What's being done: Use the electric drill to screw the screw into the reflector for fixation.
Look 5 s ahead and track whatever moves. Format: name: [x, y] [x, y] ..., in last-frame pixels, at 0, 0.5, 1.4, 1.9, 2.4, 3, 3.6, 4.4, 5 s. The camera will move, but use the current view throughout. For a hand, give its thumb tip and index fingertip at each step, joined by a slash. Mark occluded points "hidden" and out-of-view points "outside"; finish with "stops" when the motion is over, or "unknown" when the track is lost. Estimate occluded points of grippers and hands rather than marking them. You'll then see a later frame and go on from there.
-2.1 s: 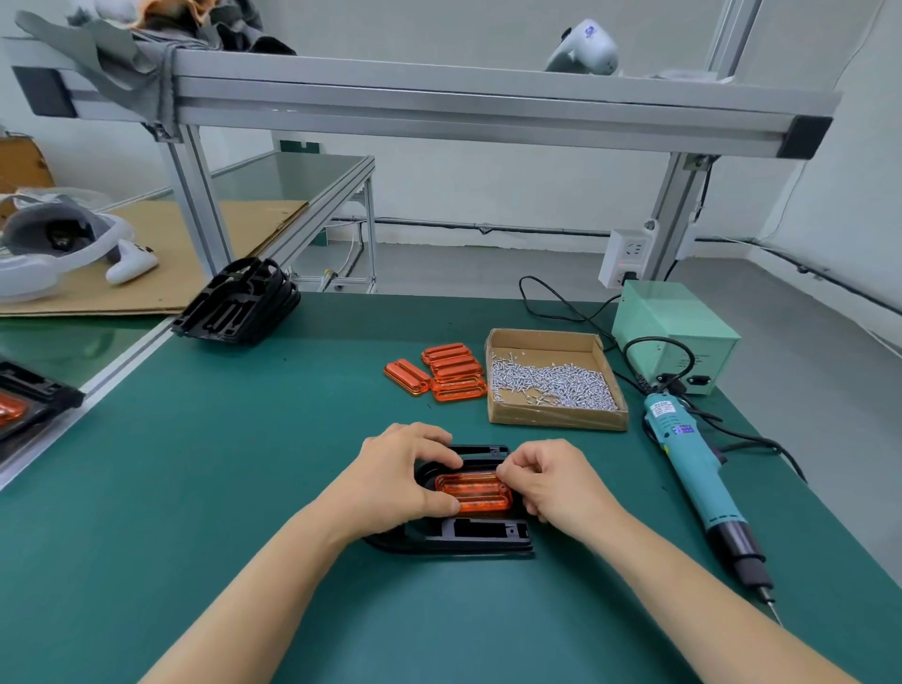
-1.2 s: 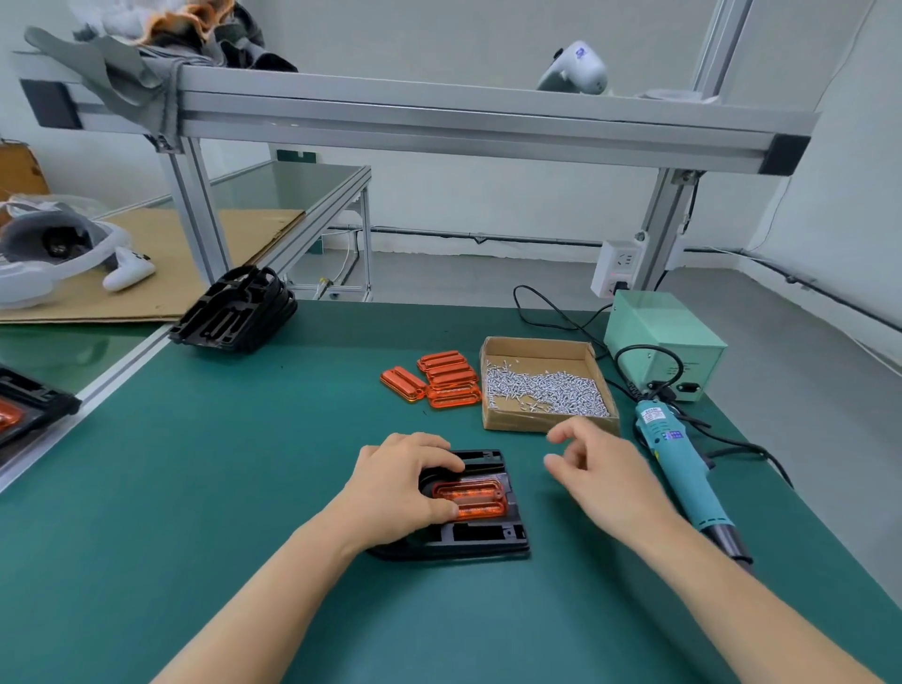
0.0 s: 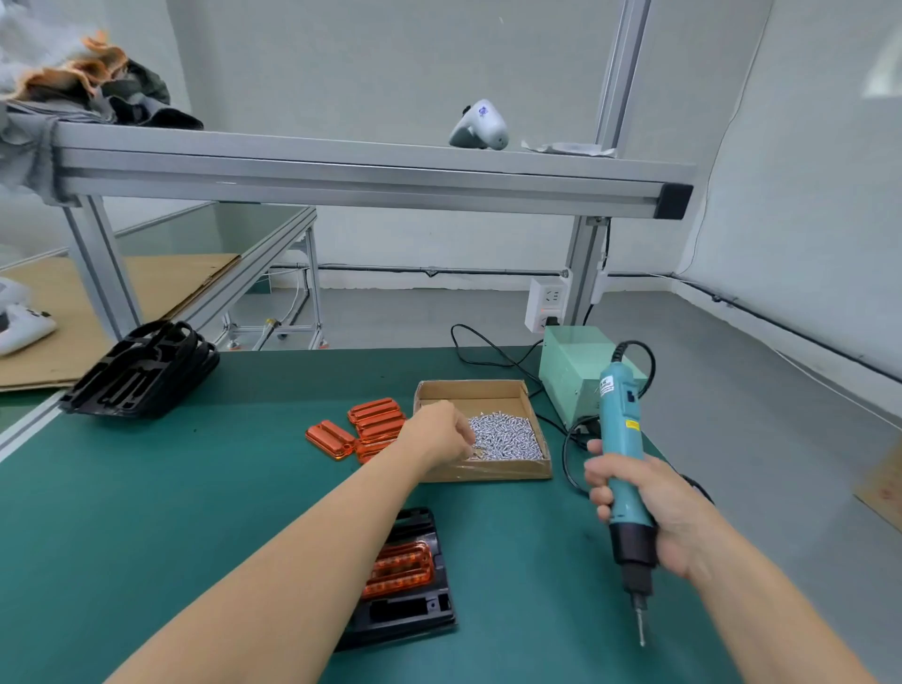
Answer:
teal electric screwdriver: [626, 472] [609, 457] [615, 452] [618, 415] [555, 386] [532, 385] [539, 390] [512, 402] [460, 424]
small silver screw: hidden hidden hidden [432, 420] [409, 464] [414, 489] [421, 491] [417, 515] [425, 553]
left hand: [465, 448]/[476, 444] [455, 445]/[464, 455] [469, 427]/[471, 431] [428, 420]/[429, 424] [399, 473]/[407, 467] [400, 502]/[409, 495] [407, 506]/[417, 499] [386, 532]/[383, 477] [421, 621]/[435, 561]
right hand: [579, 472]/[583, 451] [562, 433]/[578, 437] [565, 437]/[587, 431] [580, 391]/[607, 394] [521, 357]/[554, 356] [504, 350]/[535, 351] [508, 356]/[535, 356] [486, 377]/[512, 372] [441, 416]/[460, 405]

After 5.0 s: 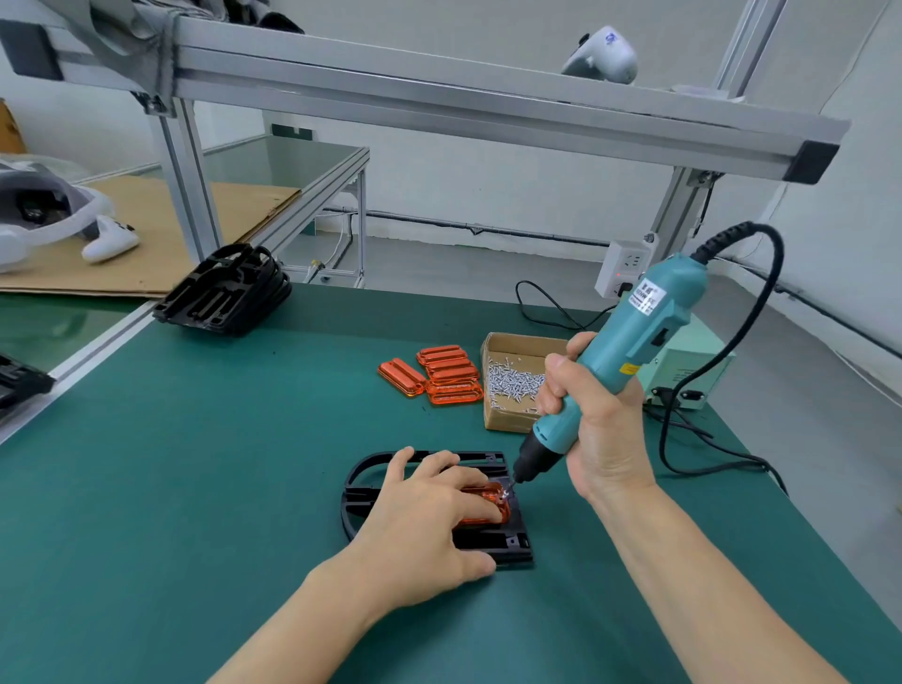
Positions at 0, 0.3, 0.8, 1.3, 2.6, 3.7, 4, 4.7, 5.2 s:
teal electric screwdriver: [613, 364] [592, 362] [566, 354] [564, 361] [718, 386] [728, 401] [735, 402] [724, 379] [700, 360]
left hand: [499, 552]/[511, 502] [500, 553]/[510, 500] [500, 552]/[510, 504] [500, 553]/[511, 504] [520, 444]/[518, 445] [527, 393]/[525, 405] [535, 380]/[538, 393] [496, 440]/[500, 430] [485, 446]/[491, 437]
right hand: [546, 362]/[567, 353] [528, 365]/[550, 354] [506, 366]/[527, 348] [498, 381]/[512, 358] [650, 356]/[679, 358] [667, 371]/[691, 371] [674, 373]/[697, 374] [674, 341]/[701, 348] [638, 329]/[666, 329]

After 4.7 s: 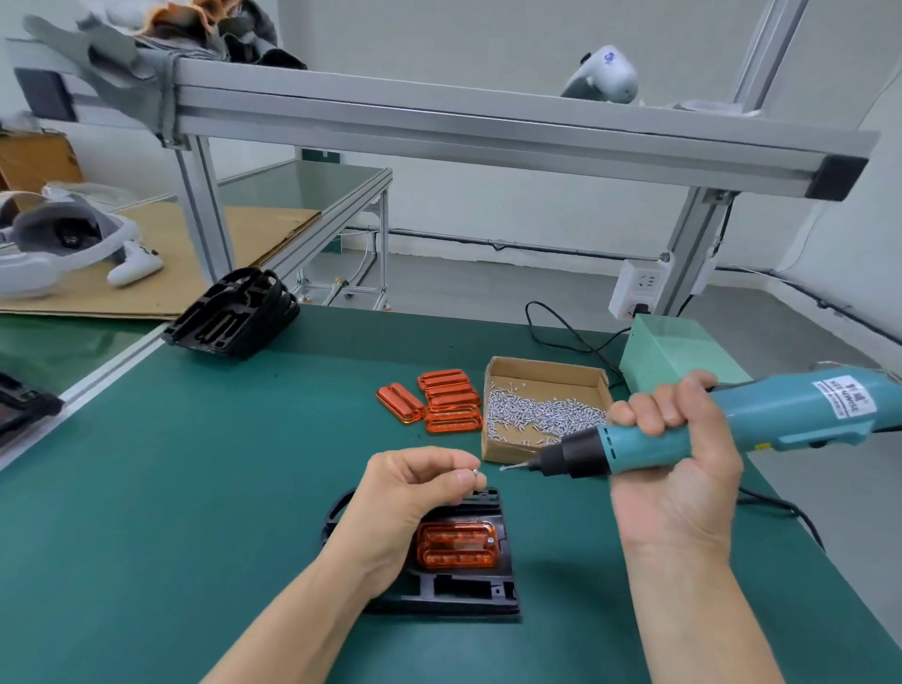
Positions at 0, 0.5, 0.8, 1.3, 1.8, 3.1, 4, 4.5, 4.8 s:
black plastic base: [434, 557] [434, 557] [434, 557] [434, 557] [434, 557] [448, 545] [452, 544] [451, 544] [449, 537]
teal electric screwdriver: [726, 423] [673, 410] [667, 410] [661, 420] [643, 427] [475, 410] [387, 404] [392, 412] [432, 404]
small silver screw: [476, 472] [466, 476] [466, 480] [472, 489] [463, 490] [406, 544] [392, 544] [389, 557] hidden
left hand: [478, 480]/[484, 469] [464, 488]/[472, 477] [467, 488]/[471, 476] [469, 494]/[477, 484] [463, 495]/[469, 484] [424, 614]/[412, 468] [420, 605]/[405, 469] stops
right hand: [670, 379]/[700, 388] [624, 367]/[654, 369] [611, 373]/[645, 368] [608, 381]/[638, 376] [592, 387]/[622, 386] [458, 397]/[478, 383] [393, 418]/[401, 391] [390, 430]/[408, 413] [426, 396]/[442, 374]

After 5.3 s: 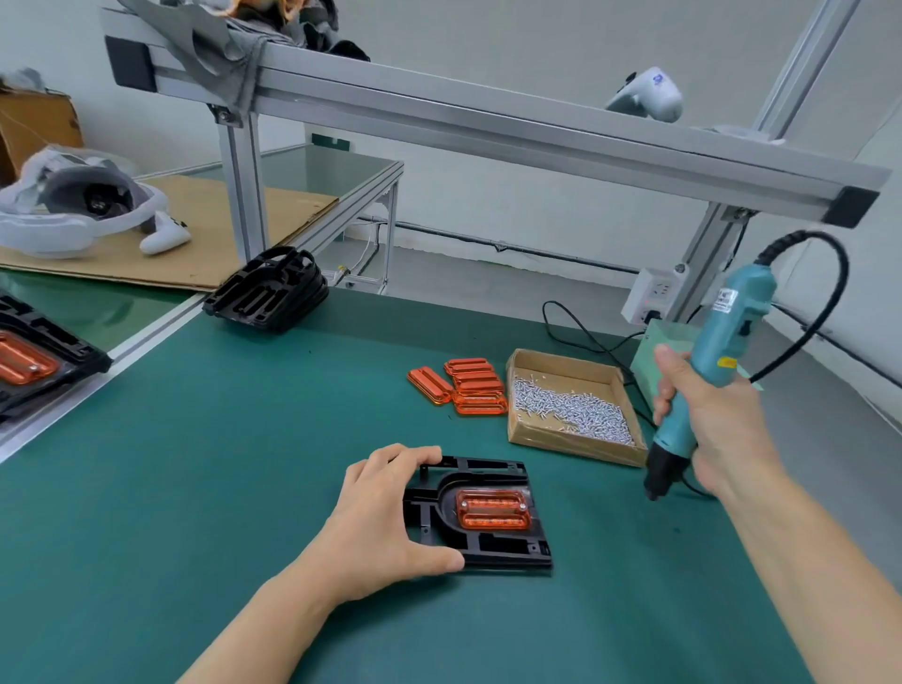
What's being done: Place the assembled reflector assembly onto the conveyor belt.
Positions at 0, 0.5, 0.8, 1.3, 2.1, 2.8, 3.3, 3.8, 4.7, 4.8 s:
black plastic base: [465, 513] [470, 506] [469, 506] [469, 504] [469, 504] [470, 503] [463, 506] [443, 490] [193, 397] [136, 396]
orange reflector: [492, 511] [495, 502] [492, 502] [493, 500] [493, 500] [494, 500] [484, 502] [472, 486] [218, 409] [162, 410]
teal electric screwdriver: [709, 378] [725, 500] [723, 514] [706, 511] [718, 525] [715, 519] [712, 514] [712, 514] hidden hidden
left hand: [461, 562]/[445, 447] [464, 557]/[449, 443] [462, 554]/[446, 447] [462, 552]/[449, 450] [461, 557]/[446, 446] [463, 555]/[447, 443] [463, 559]/[433, 422] [429, 537]/[409, 407] [129, 387]/[67, 357] [89, 380]/outside
right hand: [655, 348]/[679, 367] [671, 456]/[701, 477] [675, 476]/[715, 488] [654, 475]/[705, 492] [658, 477]/[707, 492] [622, 432]/[634, 410] [473, 466]/[457, 421] [460, 445]/[443, 427] [229, 376]/[226, 352] [170, 375]/[167, 353]

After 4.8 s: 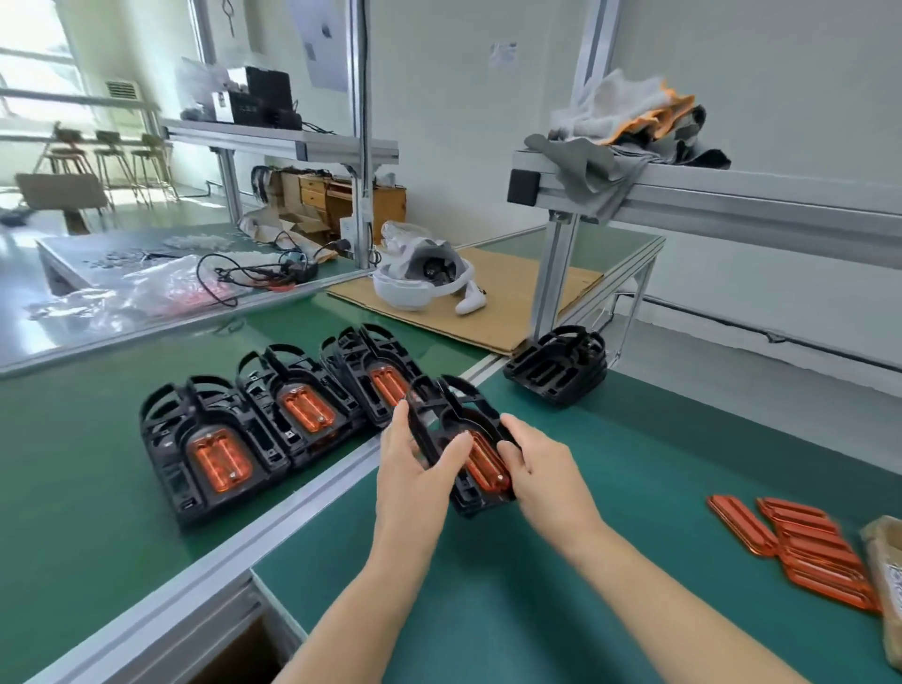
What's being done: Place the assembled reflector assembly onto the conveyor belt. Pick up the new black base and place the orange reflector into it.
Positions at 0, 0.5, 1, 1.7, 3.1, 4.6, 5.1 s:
black plastic base: [468, 444] [311, 379] [288, 370] [296, 377] [354, 401] stops
orange reflector: [483, 463] [336, 396] [312, 388] [318, 393] [324, 402] stops
black plastic base: [557, 361] [557, 361] [557, 361] [557, 361] [560, 361] [595, 427] [749, 581]
black plastic base: [562, 381] [562, 381] [562, 381] [562, 381] [563, 377] [591, 449] [590, 438]
left hand: [465, 432]/[406, 390] [300, 376]/[251, 349] [273, 377]/[229, 342] [290, 389]/[254, 347] [523, 359]/[501, 348] [558, 436]/[545, 409] [667, 490]/[662, 474]
right hand: [503, 438]/[498, 415] [370, 393]/[356, 361] [354, 399]/[331, 371] [352, 402]/[332, 364] [554, 386]/[586, 372] [619, 457]/[638, 426] [798, 576]/[784, 537]

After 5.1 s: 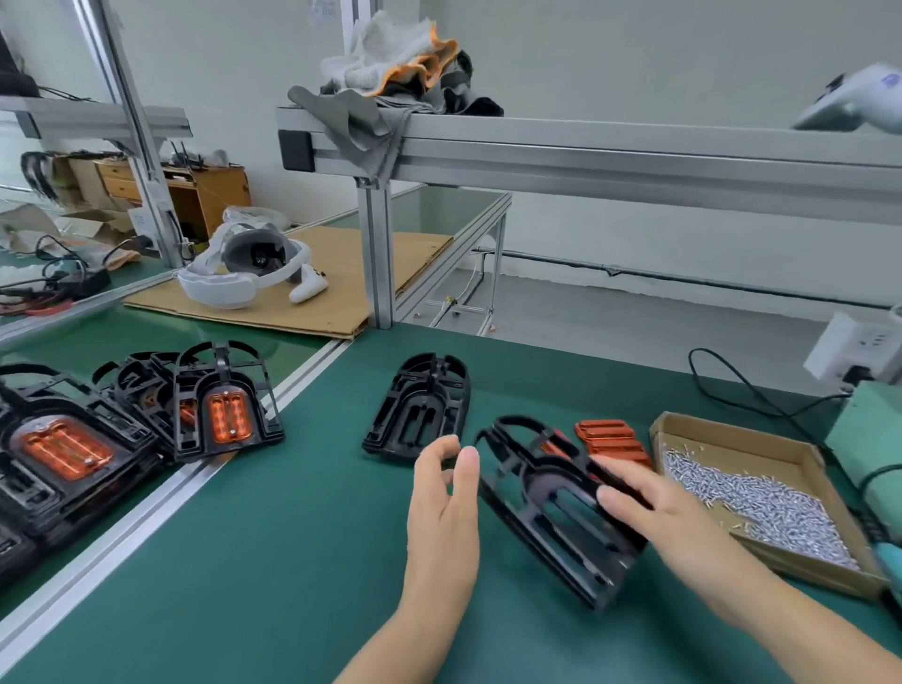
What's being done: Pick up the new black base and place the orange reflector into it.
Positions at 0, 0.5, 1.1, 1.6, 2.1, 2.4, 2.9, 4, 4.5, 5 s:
black plastic base: [561, 508] [593, 635] [590, 634] [591, 641] [591, 641] [591, 641] [591, 641] [614, 638] [614, 640] [616, 629]
orange reflector: [558, 444] [558, 444] [543, 442] [530, 480] [555, 480] [614, 509] [647, 584] [641, 614] [634, 628] [636, 621]
left hand: [471, 450]/[471, 434] [524, 533]/[539, 503] [533, 532]/[530, 511] [505, 521]/[507, 499] [504, 503]/[512, 476] [612, 534]/[612, 487] [645, 570]/[686, 572] outside/[618, 547] outside/[616, 544] outside/[618, 548]
right hand: [591, 493]/[576, 462] [608, 548]/[588, 523] [548, 436]/[557, 425] [535, 470]/[568, 498] [576, 472]/[580, 489] [637, 519]/[644, 533] [687, 569]/[691, 584] [671, 604]/[679, 624] [669, 608]/[678, 622] [685, 610]/[685, 601]

